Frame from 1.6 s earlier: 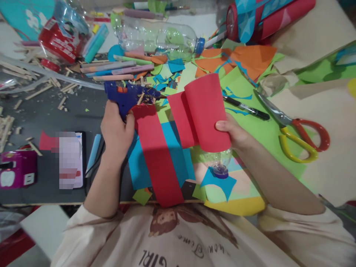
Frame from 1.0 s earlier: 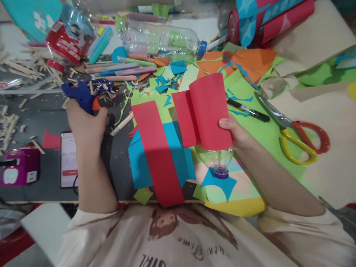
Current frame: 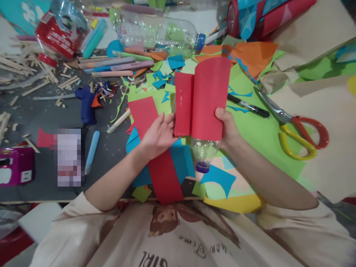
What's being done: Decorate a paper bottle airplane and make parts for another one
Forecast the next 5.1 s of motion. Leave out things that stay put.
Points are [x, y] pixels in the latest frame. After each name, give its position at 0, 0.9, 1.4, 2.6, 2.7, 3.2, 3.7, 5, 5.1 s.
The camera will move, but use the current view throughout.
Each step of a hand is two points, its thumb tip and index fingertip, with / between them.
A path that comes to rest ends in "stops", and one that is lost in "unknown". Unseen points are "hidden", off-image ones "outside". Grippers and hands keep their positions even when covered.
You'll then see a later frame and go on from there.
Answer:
plastic bottle wrapped in red paper: [209, 111] [211, 108] [212, 109] [205, 120] [204, 122] [201, 127] [197, 129] [198, 136] [197, 135]
left hand: [165, 111]/[180, 113] [181, 136]/[195, 132] [178, 138]/[194, 121] [178, 146]/[197, 131] [182, 151]/[199, 131] [182, 147]/[193, 120] [189, 168]/[208, 139] [161, 123]/[170, 99] [167, 126]/[174, 102]
right hand: [210, 108]/[200, 107] [210, 105]/[200, 106] [211, 103]/[199, 106] [207, 111]/[194, 115] [207, 113]/[193, 119] [204, 118]/[189, 118] [199, 114]/[185, 121] [196, 120]/[183, 129] [196, 119]/[184, 127]

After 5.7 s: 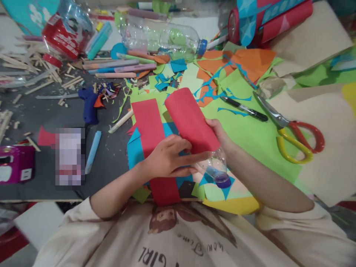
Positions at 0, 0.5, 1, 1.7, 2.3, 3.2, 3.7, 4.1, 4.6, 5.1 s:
plastic bottle wrapped in red paper: [197, 133] [199, 130] [203, 118] [203, 118] [202, 118] [198, 126] [197, 134] [197, 133] [206, 121] [219, 98]
left hand: [196, 173]/[208, 153] [167, 122]/[169, 119] [185, 157]/[195, 135] [187, 160]/[197, 131] [188, 149]/[199, 138] [182, 146]/[192, 120] [171, 133]/[176, 104] [174, 135]/[178, 105] [188, 151]/[198, 139] [147, 105]/[147, 118]
right hand: [197, 118]/[186, 127] [200, 114]/[185, 122] [210, 105]/[193, 112] [211, 105]/[194, 114] [212, 106]/[196, 112] [205, 117]/[194, 111] [200, 125]/[190, 115] [199, 122]/[190, 114] [215, 101]/[196, 114] [227, 101]/[220, 93]

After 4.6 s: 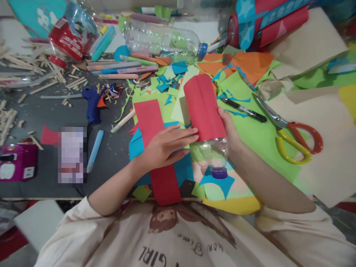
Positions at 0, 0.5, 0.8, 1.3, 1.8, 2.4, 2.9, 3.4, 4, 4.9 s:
plastic bottle wrapped in red paper: [206, 122] [219, 99] [224, 88] [205, 73] stops
red paper strip: [152, 131] [152, 131] [152, 131] [163, 152] [174, 152] [188, 119] [190, 120] [200, 108] [181, 125] [181, 122]
left hand: [188, 150]/[199, 138] [149, 105]/[149, 118] [147, 110]/[143, 99] [145, 107]/[147, 100] [165, 115]/[170, 108] [173, 125]/[182, 120] [171, 130]/[184, 130] [174, 128]/[167, 129] [159, 119]/[165, 115] [174, 122]/[165, 113]
right hand: [215, 102]/[196, 114] [227, 102]/[220, 94] [230, 111]/[231, 98] [198, 128]/[190, 122] [185, 148]/[184, 144] [198, 125]/[196, 102] [198, 125]/[200, 101] unknown

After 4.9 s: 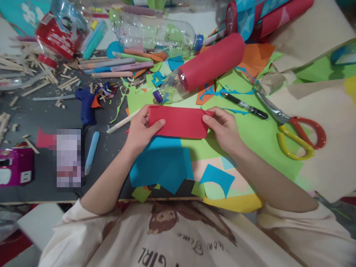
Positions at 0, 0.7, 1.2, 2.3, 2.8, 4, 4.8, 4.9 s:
red paper strip: [178, 122] [178, 121] [177, 121] [177, 124] [178, 124] [183, 123] [188, 117] [187, 117]
left hand: [170, 121]/[161, 112] [171, 121]/[161, 113] [169, 122]/[160, 110] [165, 117]/[162, 112] [164, 116]/[161, 113] [162, 116]/[154, 106] [161, 117]/[163, 116] [161, 117]/[163, 113]
right hand: [199, 116]/[203, 121] [202, 110]/[204, 118] [201, 112]/[204, 120] [201, 114]/[203, 119] [203, 114]/[203, 119] [209, 106]/[210, 115] [213, 102]/[214, 111] [213, 102]/[214, 111]

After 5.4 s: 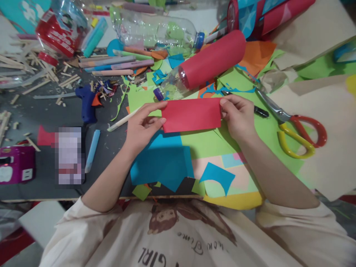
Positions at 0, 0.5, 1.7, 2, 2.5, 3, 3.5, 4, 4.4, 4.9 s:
red paper strip: [191, 115] [192, 111] [195, 114] [199, 112] [199, 136] [188, 132] stops
black pen: [259, 111] [259, 111] [259, 111] [259, 111] [259, 111] [259, 111] [259, 111] [234, 104] [291, 94] [204, 122]
left hand: [166, 119]/[168, 108] [168, 117]/[168, 115] [170, 126]/[171, 103] [177, 135]/[177, 103] [183, 142]/[192, 136] [199, 165]/[209, 149] [198, 166]/[211, 152] [199, 164]/[211, 152] [195, 159]/[207, 147] [194, 159]/[205, 149]
right hand: [217, 97]/[217, 107] [220, 95]/[219, 105] [220, 95]/[220, 104] [225, 92]/[222, 99] [202, 107]/[200, 113] [178, 108]/[176, 114] [222, 93]/[218, 90] [228, 105]/[225, 97] [285, 76]/[271, 50] [189, 111]/[179, 120]

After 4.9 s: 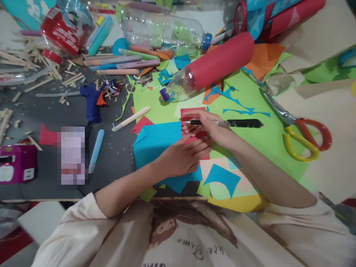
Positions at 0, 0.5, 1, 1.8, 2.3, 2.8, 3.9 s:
black pen: [224, 123] [231, 120] [244, 117] [217, 131] [216, 132] [216, 132] [220, 130]
left hand: [199, 160]/[209, 150] [188, 148]/[188, 121] [186, 154]/[184, 114] stops
right hand: [198, 112]/[185, 120] [213, 105]/[198, 103] [212, 100]/[208, 107] [186, 131]/[186, 133] [185, 132]/[186, 134] [186, 132]/[186, 134] [189, 126]/[190, 129]

